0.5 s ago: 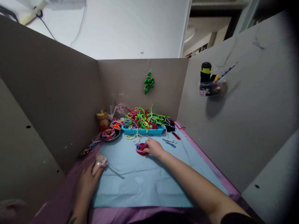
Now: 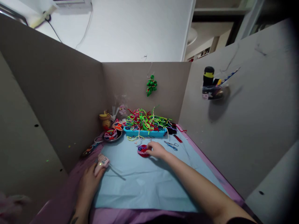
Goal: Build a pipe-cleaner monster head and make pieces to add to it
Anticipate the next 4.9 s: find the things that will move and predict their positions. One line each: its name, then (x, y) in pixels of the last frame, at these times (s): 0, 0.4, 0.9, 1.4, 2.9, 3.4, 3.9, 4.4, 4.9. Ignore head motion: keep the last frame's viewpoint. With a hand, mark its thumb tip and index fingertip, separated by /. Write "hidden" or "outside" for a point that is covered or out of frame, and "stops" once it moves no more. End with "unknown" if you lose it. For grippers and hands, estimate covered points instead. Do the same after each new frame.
pink hot glue gun: (102, 163) (102, 163) (103, 164) (100, 166) (100, 165) (97, 166) (92, 166) hidden hidden
short blue pipe cleaner: (171, 146) (171, 146) (171, 146) (171, 146) (171, 146) (171, 146) (171, 146) (164, 140) (148, 131)
left hand: (103, 167)/(99, 164) (103, 167)/(98, 164) (101, 170)/(98, 165) (136, 156)/(141, 147) (92, 174)/(90, 174) (99, 166)/(99, 162) (147, 156)/(147, 158) (154, 140)/(156, 140) (150, 127)/(149, 129)
right hand: (146, 152)/(148, 151) (147, 150)/(146, 150) (151, 148)/(148, 146) (149, 152)/(145, 150) (151, 151)/(154, 157) (151, 154)/(151, 155) (169, 136)/(166, 136) (162, 134)/(161, 136) (157, 138)/(156, 139)

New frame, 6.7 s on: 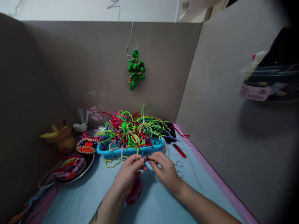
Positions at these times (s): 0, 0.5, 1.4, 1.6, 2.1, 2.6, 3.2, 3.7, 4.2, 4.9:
left hand: (146, 159)/(143, 162) (147, 159)/(144, 165) (146, 162)/(148, 164) (146, 162)/(149, 163) (141, 163)/(144, 166) (147, 162)/(149, 166) (149, 161)/(151, 168) (148, 158)/(149, 168) (146, 157)/(147, 164) (148, 161)/(150, 166)

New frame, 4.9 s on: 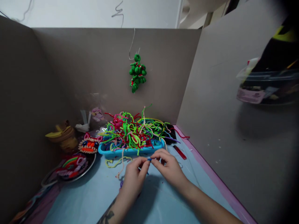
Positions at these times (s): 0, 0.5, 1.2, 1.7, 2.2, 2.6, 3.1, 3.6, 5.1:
short blue pipe cleaner: (149, 161) (151, 166) (150, 162) (150, 160) (152, 161) (150, 166) (152, 168) (149, 165) (152, 170)
left hand: (148, 161)/(150, 166) (151, 164)/(152, 168) (149, 165)/(151, 165) (146, 163)/(150, 160) (148, 165)/(153, 159) (148, 163)/(152, 161) (151, 163)/(151, 167) (147, 160)/(148, 165) (151, 161)/(150, 166)
right hand: (152, 159)/(150, 159) (152, 160)/(153, 164) (148, 165)/(150, 163) (149, 163)/(151, 163) (149, 162)/(152, 162) (149, 162)/(153, 163) (151, 162)/(155, 163) (154, 156)/(154, 160) unknown

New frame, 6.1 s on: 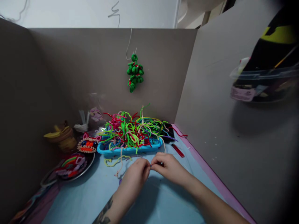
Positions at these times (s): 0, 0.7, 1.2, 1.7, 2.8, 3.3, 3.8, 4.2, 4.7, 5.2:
short blue pipe cleaner: (150, 164) (150, 163) (149, 160) (147, 158) (149, 161) stops
left hand: (149, 167)/(151, 172) (152, 166)/(151, 166) (152, 162)/(151, 164) (149, 160)/(147, 160) (145, 162)/(147, 160) (147, 163)/(151, 162) (151, 165)/(150, 167) (150, 162)/(150, 164) (148, 163)/(148, 169) (145, 161)/(146, 163)
right hand: (152, 165)/(150, 169) (150, 159)/(154, 163) (151, 157)/(152, 162) (149, 159)/(150, 162) (150, 161)/(149, 164) (151, 161)/(150, 165) (150, 161)/(151, 164) (150, 158)/(152, 162) (148, 161)/(149, 161) (147, 160)/(150, 162)

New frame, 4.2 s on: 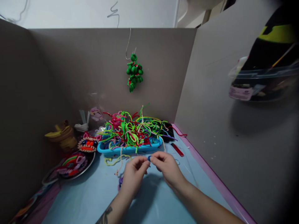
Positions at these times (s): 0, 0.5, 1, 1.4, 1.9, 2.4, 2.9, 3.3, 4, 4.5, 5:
left hand: (150, 161)/(149, 163) (147, 162)/(147, 168) (145, 160)/(145, 162) (142, 158)/(143, 162) (144, 159)/(145, 164) (147, 161)/(147, 165) (147, 160)/(146, 165) (148, 161)/(147, 166) (149, 161)/(145, 160) (149, 166)/(155, 161) (147, 162)/(147, 157)
right hand: (149, 157)/(151, 161) (147, 160)/(148, 160) (147, 159)/(149, 161) (145, 165)/(148, 166) (147, 160)/(151, 162) (148, 159)/(151, 161) (148, 158)/(151, 161) (147, 159)/(152, 163) (150, 161)/(153, 166) (149, 165)/(151, 166) (148, 162)/(152, 165)

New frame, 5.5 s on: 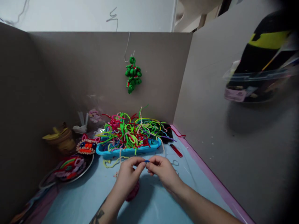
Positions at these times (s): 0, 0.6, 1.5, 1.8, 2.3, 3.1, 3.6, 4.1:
short blue pipe cleaner: (147, 161) (146, 160) (147, 160) (147, 161) (146, 160) (149, 167) (149, 170) (150, 171)
small black pipe-cleaner eye piece: hidden (146, 160) (148, 159) (147, 160) (146, 159) (149, 167) (149, 169) (150, 171)
left hand: (144, 163)/(146, 163) (144, 158)/(144, 164) (149, 163)/(148, 167) (148, 163)/(149, 168) (146, 161)/(145, 165) (150, 168)/(147, 174) (147, 172)/(147, 175) (147, 173)/(146, 177)
right hand: (145, 163)/(148, 166) (149, 157)/(148, 160) (147, 160)/(151, 164) (146, 162)/(150, 166) (149, 162)/(149, 161) (150, 167)/(150, 165) (148, 170)/(147, 166) (148, 171)/(148, 167)

